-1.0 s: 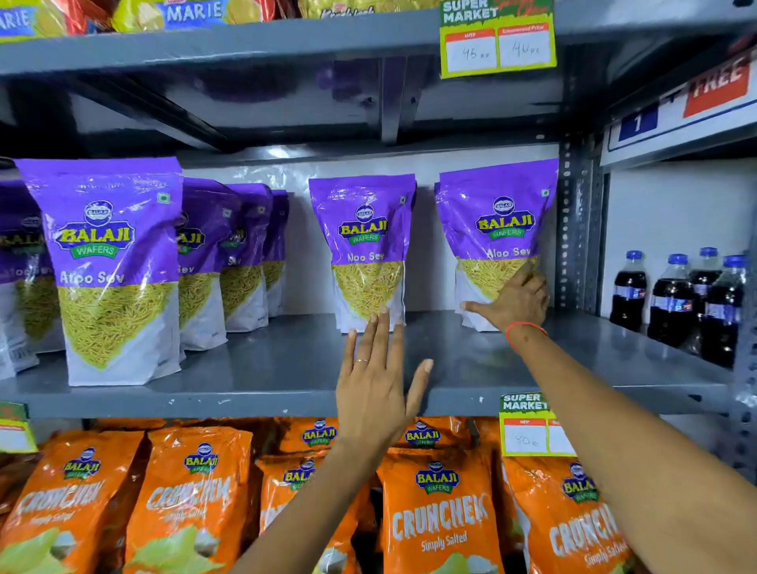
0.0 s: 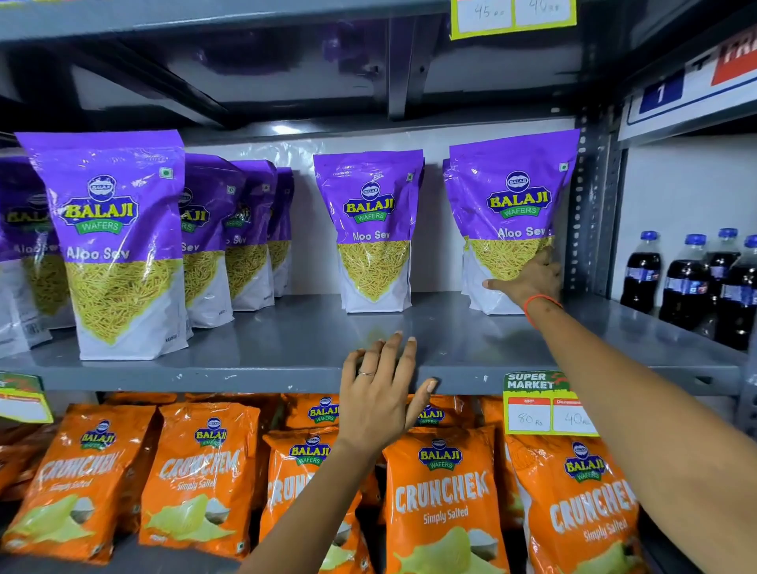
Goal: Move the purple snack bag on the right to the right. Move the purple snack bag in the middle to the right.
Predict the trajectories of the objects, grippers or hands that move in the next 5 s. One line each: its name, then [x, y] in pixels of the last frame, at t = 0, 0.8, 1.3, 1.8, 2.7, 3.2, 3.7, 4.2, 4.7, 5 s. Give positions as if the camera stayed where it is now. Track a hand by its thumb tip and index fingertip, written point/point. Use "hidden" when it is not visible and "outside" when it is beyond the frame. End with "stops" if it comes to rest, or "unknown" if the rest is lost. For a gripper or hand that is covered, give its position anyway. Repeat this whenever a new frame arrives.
purple Balaji Aloo Sev bag: [512, 220] [544, 220] [564, 219] [583, 217] [587, 216] [586, 213] [593, 222] stops
purple Balaji Aloo Sev bag: [371, 231] [371, 231] [371, 231] [371, 231] [371, 231] [371, 231] [371, 231] [356, 230] [367, 229] [368, 229]
left hand: [430, 368]/[402, 339] [429, 369]/[403, 350] [429, 368]/[403, 354] [430, 369]/[404, 359] [430, 370]/[404, 354] [430, 368]/[405, 353] [367, 356]/[346, 330] [306, 347]/[289, 315] [306, 354]/[290, 321] [306, 355]/[291, 324]
right hand: [483, 285]/[553, 248] [513, 301]/[600, 256] [529, 308]/[625, 260] [548, 318]/[652, 264] [544, 303]/[654, 273] [544, 301]/[651, 270] [411, 299]/[464, 255] [335, 277]/[389, 240] [332, 286]/[402, 248] [334, 286]/[403, 247]

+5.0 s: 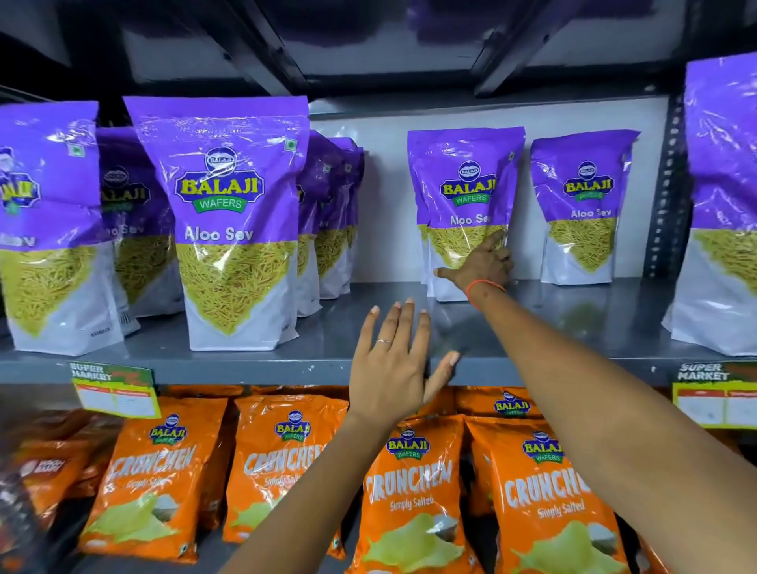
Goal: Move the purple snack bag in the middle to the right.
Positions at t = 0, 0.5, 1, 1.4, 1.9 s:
purple Balaji Aloo Sev bag: [466, 212] [478, 213] [496, 214] [504, 214] [506, 214]
left hand: [448, 344]/[414, 311] [447, 342]/[411, 315] [445, 342]/[410, 322] [443, 355]/[413, 328] [442, 357]/[413, 332]
right hand: [431, 272]/[506, 231] [442, 283]/[529, 232] [452, 296]/[559, 239] [458, 301]/[576, 242] [459, 302]/[580, 244]

